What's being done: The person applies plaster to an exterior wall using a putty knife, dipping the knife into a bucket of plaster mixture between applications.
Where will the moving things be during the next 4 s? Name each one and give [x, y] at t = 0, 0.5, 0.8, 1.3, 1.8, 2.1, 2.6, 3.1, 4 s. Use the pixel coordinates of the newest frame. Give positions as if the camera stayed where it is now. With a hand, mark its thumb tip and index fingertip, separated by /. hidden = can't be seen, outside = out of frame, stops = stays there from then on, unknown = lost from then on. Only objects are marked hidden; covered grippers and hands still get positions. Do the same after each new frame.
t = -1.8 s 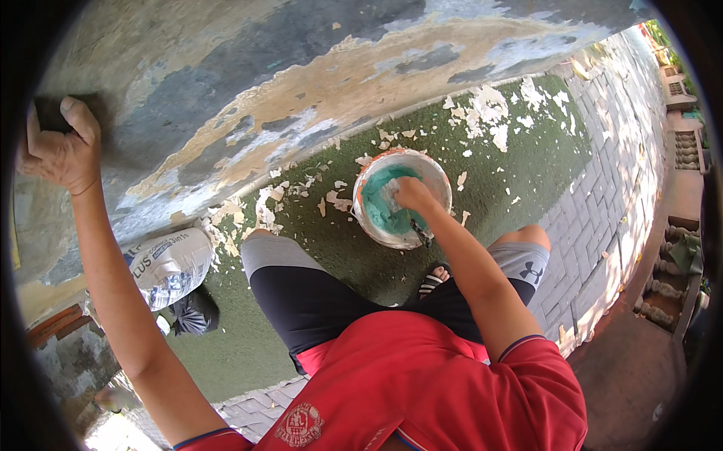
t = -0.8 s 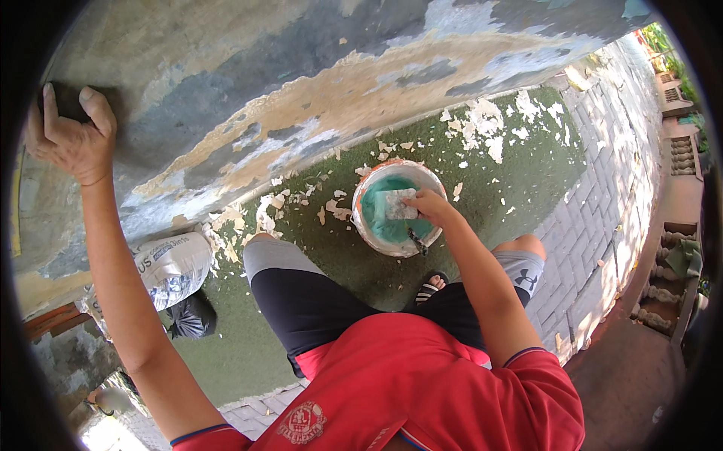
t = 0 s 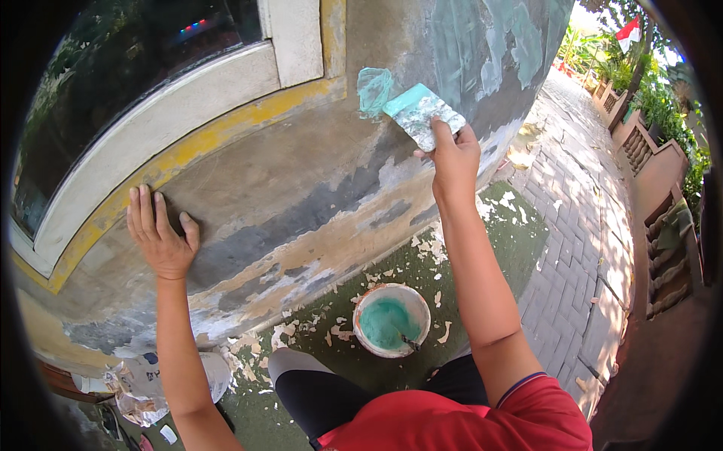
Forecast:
flat plaster-stained putty knife: [424, 115] [393, 78] [400, 40] [404, 93] [416, 77] [394, 89] [413, 97] [425, 62] [400, 100]
right hand: [435, 120]/[432, 115] [379, 78]/[405, 73] [388, 40]/[416, 40] [414, 75]/[442, 79] [429, 54]/[426, 65] [408, 69]/[399, 74] [425, 69]/[420, 76] [432, 40]/[428, 53] [414, 75]/[407, 85]

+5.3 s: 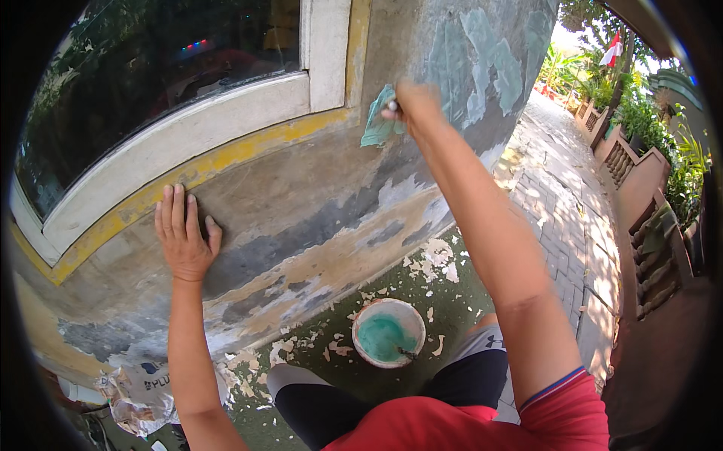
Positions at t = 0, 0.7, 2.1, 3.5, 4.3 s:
flat plaster-stained putty knife: [387, 106] [470, 13] [435, 36] [413, 2] [415, 109]
right hand: [400, 85]/[392, 92] [465, 19]/[477, 12] [440, 69]/[439, 42] [420, 44]/[414, 18] [420, 142]/[417, 118]

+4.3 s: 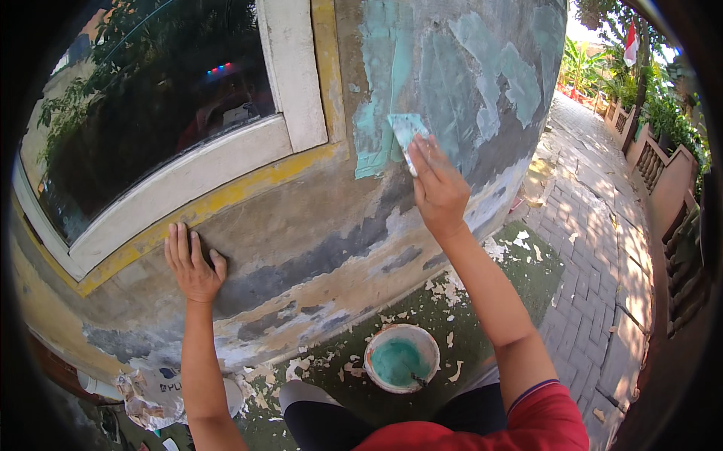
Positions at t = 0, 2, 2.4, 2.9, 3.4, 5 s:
flat plaster-stained putty knife: [409, 135] [405, 346] [389, 361] [396, 356] [388, 362] [384, 182]
left hand: [207, 251]/[194, 230] [205, 239]/[192, 225] [198, 237]/[186, 223] [197, 238]/[185, 224] [196, 237]/[184, 225] [209, 248]/[195, 227]
right hand: [418, 169]/[410, 145] [407, 346]/[412, 345] [393, 359]/[396, 356] [399, 353]/[402, 353] [392, 360]/[395, 359] [398, 177]/[409, 169]

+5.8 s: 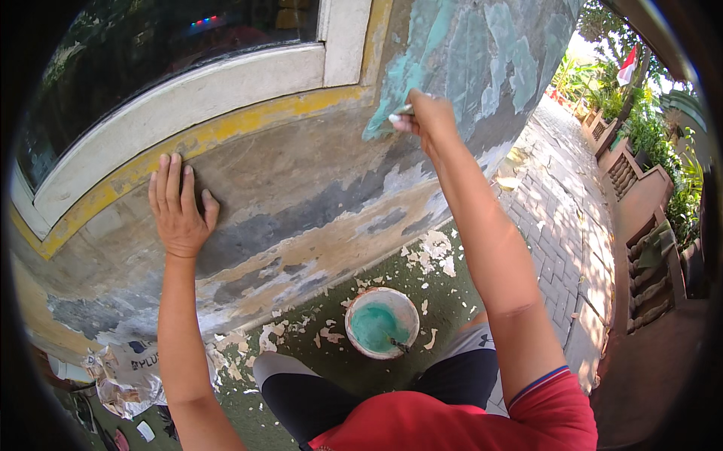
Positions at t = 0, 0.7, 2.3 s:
flat plaster-stained putty knife: [399, 112] [398, 100] [370, 333]
left hand: [197, 191]/[187, 164] [195, 192]/[185, 164] [171, 178]/[160, 166]
right hand: [408, 93]/[403, 100] [406, 84]/[400, 92] [371, 328]/[372, 324]

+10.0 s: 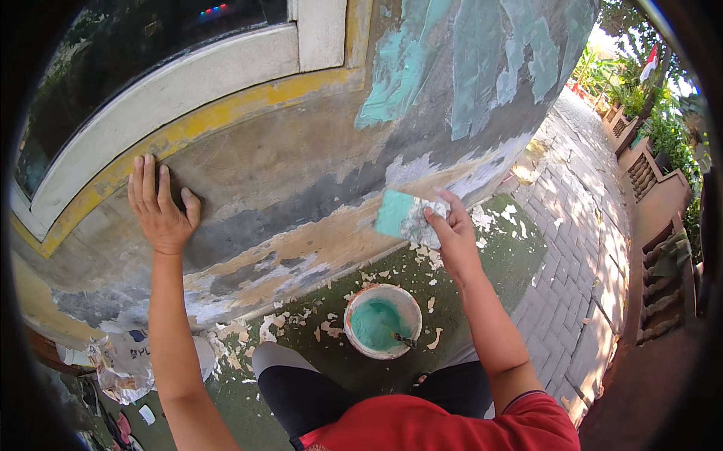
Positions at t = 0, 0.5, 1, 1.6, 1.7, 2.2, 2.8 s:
flat plaster-stained putty knife: [410, 218] [403, 136] [393, 81] [422, 86] [416, 113] [416, 58] [403, 48]
right hand: [430, 209]/[426, 202] [428, 130]/[424, 135] [406, 62]/[405, 71] [444, 68]/[444, 77] [434, 93]/[436, 103] [434, 37]/[433, 47] [425, 26]/[420, 32]

